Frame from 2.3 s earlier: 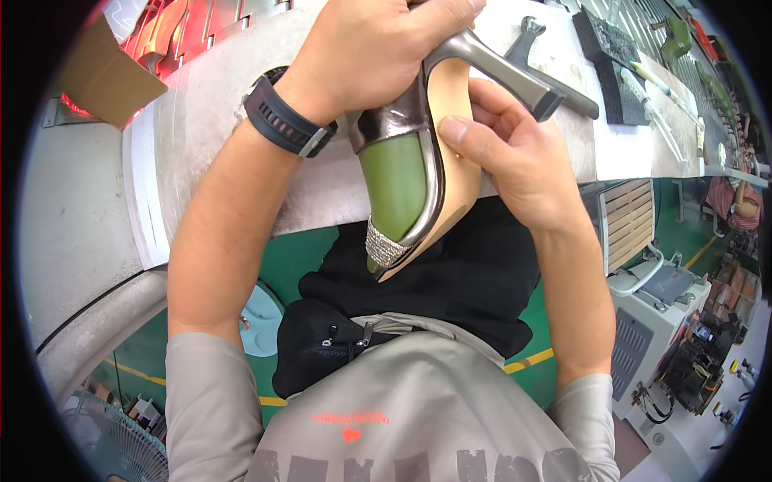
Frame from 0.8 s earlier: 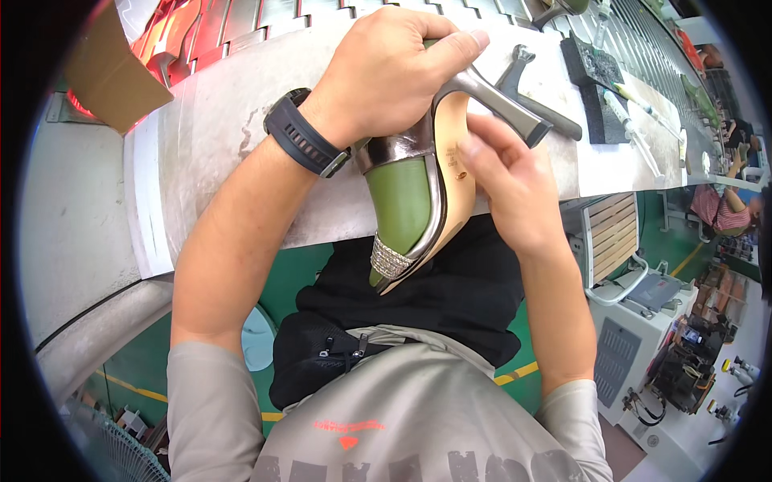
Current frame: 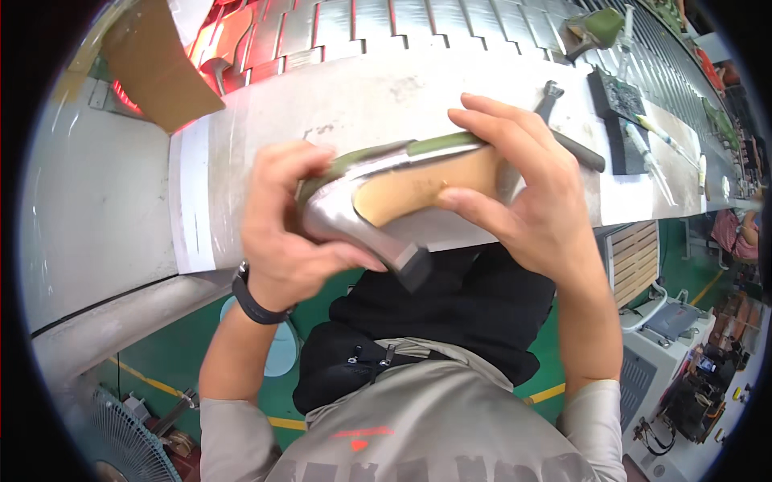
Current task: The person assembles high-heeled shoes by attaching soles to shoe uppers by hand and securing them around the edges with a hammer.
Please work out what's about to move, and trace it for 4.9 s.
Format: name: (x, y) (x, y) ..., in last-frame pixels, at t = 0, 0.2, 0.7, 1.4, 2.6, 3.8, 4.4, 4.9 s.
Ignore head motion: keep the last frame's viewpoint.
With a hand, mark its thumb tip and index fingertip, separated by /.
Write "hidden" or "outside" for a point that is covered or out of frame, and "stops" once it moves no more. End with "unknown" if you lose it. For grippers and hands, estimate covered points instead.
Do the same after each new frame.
metallic high-heeled shoe on green last: (404, 183) (397, 187) (392, 193) (411, 180) (407, 183) (430, 175) (438, 164) (468, 167)
dark cobbler's hammer: (557, 133) (557, 133) (557, 133) (557, 133) (557, 133) (557, 133) (550, 133) (587, 179)
left hand: (371, 251)/(318, 138) (398, 261)/(370, 153) (401, 244)/(380, 158) (409, 240)/(405, 149) (416, 248)/(419, 171) (431, 231)/(421, 167) (450, 250)/(436, 147) (475, 192)/(495, 87)
right hand: (447, 189)/(466, 115) (428, 207)/(437, 122) (408, 208)/(421, 135) (428, 193)/(448, 125) (427, 204)/(448, 145) (473, 184)/(469, 125) (542, 135)/(556, 103) (557, 165)/(560, 128)

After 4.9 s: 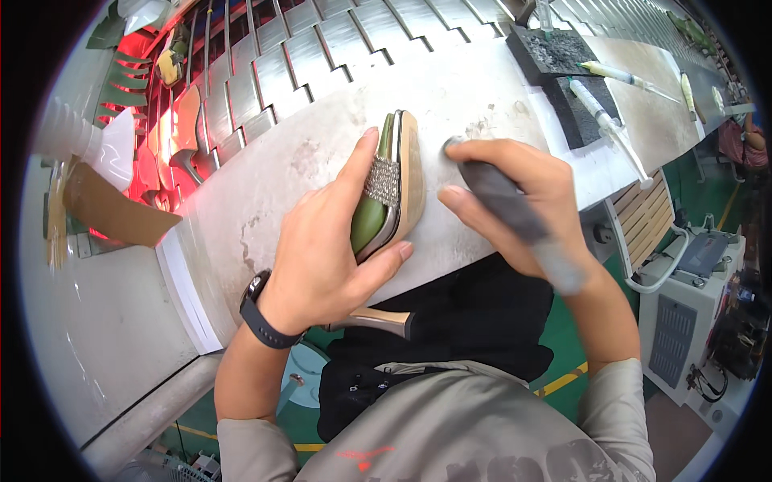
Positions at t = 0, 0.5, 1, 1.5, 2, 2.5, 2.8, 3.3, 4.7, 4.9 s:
metallic high-heeled shoe on green last: (374, 227) (378, 224) (382, 230) (385, 227) (384, 224) (361, 239) (365, 225) (356, 249) (362, 273) (386, 313)
dark cobbler's hammer: (504, 202) (511, 152) (479, 71) (493, 226) (409, 344) (407, 345) (402, 341) (419, 340) outside outside
left hand: (395, 243)/(376, 127) (393, 249)/(385, 125) (392, 251)/(376, 132) (397, 241)/(381, 123) (393, 252)/(376, 126) (352, 232)/(352, 180) (359, 234)/(353, 185) (341, 221)/(348, 185) (464, 273)/(372, 147) (451, 290)/(394, 200)
right hand: (483, 180)/(470, 137) (462, 177)/(444, 155) (437, 98)/(428, 93) (442, 255)/(438, 196) (379, 318)/(387, 283) (383, 336)/(382, 301) (385, 341)/(377, 306) (396, 331)/(393, 296) outside/(462, 457) outside/(514, 436)

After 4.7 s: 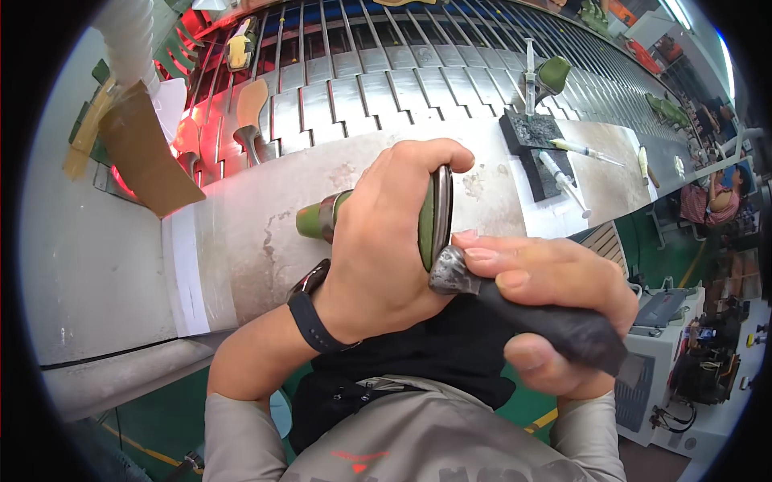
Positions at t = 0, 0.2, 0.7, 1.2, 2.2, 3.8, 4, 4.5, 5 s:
metallic high-heeled shoe on green last: (425, 223) (432, 253) (353, 246) (352, 250) (348, 247) (350, 247) (350, 249) (346, 251) (355, 251)
dark cobbler's hammer: (549, 323) (565, 292) (479, 318) (492, 283) (478, 357) (434, 175) (426, 196) (399, 177) (450, 178)
left hand: (477, 236)/(458, 151) (467, 251)/(463, 174) (408, 313)/(365, 276) (405, 311)/(374, 280) (399, 305)/(376, 277) (370, 304)/(371, 274) (356, 270)/(329, 181) stops
right hand: (503, 384)/(509, 281) (532, 375)/(531, 257) (443, 324)/(439, 298) (463, 290)/(452, 264) (456, 387)/(453, 341) (411, 148)/(396, 149) (418, 153)/(401, 175) (374, 134)/(367, 160) (405, 148)/(391, 174)

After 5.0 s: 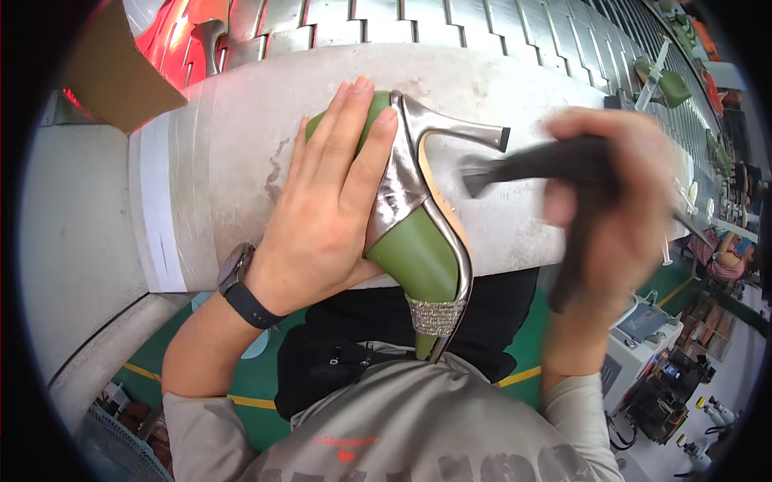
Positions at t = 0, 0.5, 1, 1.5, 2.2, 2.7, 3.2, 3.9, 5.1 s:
metallic high-heeled shoe on green last: (404, 217) (405, 193) outside (550, 8) stops
dark cobbler's hammer: (579, 169) (555, 158) (570, 157) stops
tan sole with metallic heel: (209, 22) (209, 22) (209, 22) (221, 4) (451, 25) (452, 26) (485, 83) (477, 98) (469, 119)
strappy shoe upper on green last: hidden hidden outside outside outside outside (240, 63) (261, 156) (371, 360)
left hand: (389, 229)/(392, 102) (414, 240)/(472, 181) (437, 14)/outside (282, 9)/outside outside outside (195, 166)/(139, 125) (291, 180)/(255, 105) (256, 349)/(398, 317)
right hand: (563, 111)/(511, 133) (569, 191)/(567, 149) (571, 52)/(604, 28) (546, 21)/(574, 2) (522, 73)/(489, 48) (506, 49)/(486, 28) (443, 180)/(470, 157) (468, 106)/(469, 105) (436, 344)/(409, 294)

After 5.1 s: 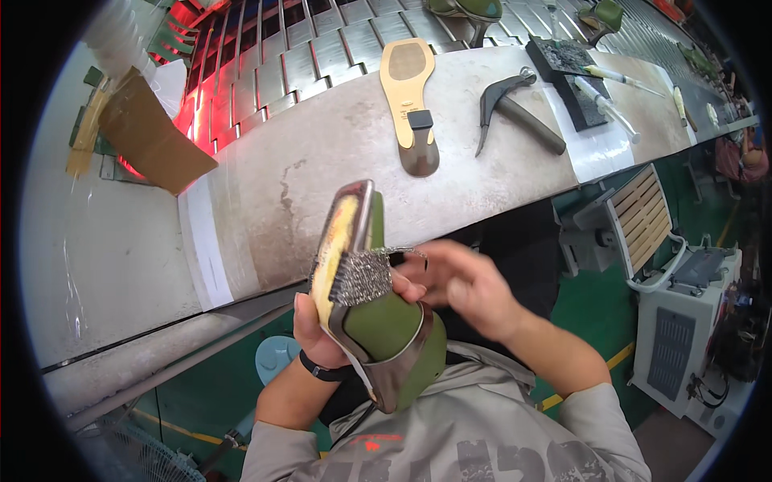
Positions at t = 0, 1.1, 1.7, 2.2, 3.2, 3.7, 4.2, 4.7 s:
strappy shoe upper on green last: (372, 301) (398, 323) (404, 321) (415, 316) (393, 329) (389, 331) (375, 326) (376, 292)
left hand: (274, 291)/(392, 266) (390, 291)/(403, 258) (380, 289)/(419, 254) (406, 290)/(427, 254) (386, 297)/(386, 253) (405, 304)/(388, 251) (378, 320)/(358, 257) (368, 308)/(337, 199)
right hand: (436, 288)/(410, 258) (433, 293)/(443, 289) (450, 267)/(458, 260) (458, 279)/(467, 269) (431, 296)/(431, 285) (429, 306)/(432, 295) (417, 361)/(392, 297) (402, 354)/(408, 280)

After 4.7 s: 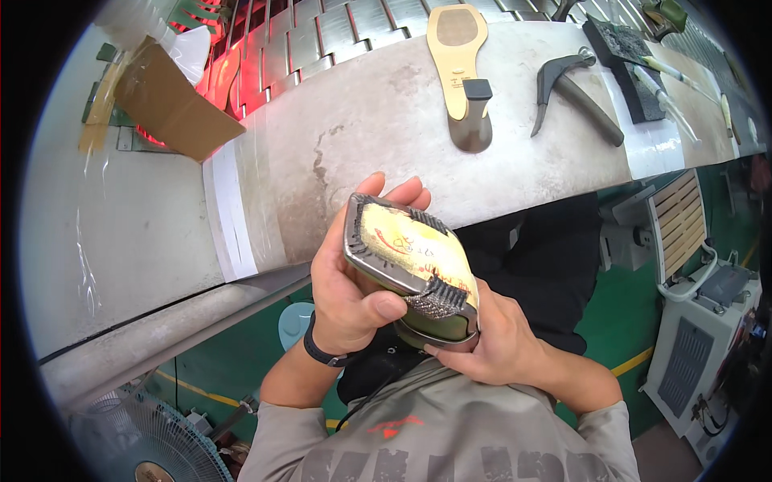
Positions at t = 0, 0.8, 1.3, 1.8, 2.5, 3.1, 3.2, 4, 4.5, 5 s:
tan sole with metallic heel: (462, 76) (462, 76) (462, 76) (461, 68) (540, 284) (416, 243) (417, 244) (415, 255) (433, 259) (508, 207)
strappy shoe upper on green last: (413, 275) (399, 260) (271, 97) (283, 85) (339, 126) (265, 161) (269, 161) (278, 160) (322, 159) (401, 222)
left hand: (407, 302)/(376, 169) (386, 286)/(334, 169) (210, 104)/(201, 12) (192, 28)/outside (242, 29)/outside (274, 395)/(412, 29) (305, 385)/(417, 33) (328, 379)/(421, 48) (368, 174)/(422, 49) (371, 29)/outside
right hand: (433, 341)/(448, 262) (453, 308)/(471, 230) (406, 151)/(424, 67) (456, 85)/(468, 91) (490, 304)/(467, 270) (419, 297)/(390, 268) (419, 289)/(385, 270) (409, 306)/(379, 284) (422, 304)/(399, 287) (525, 225)/(473, 198)

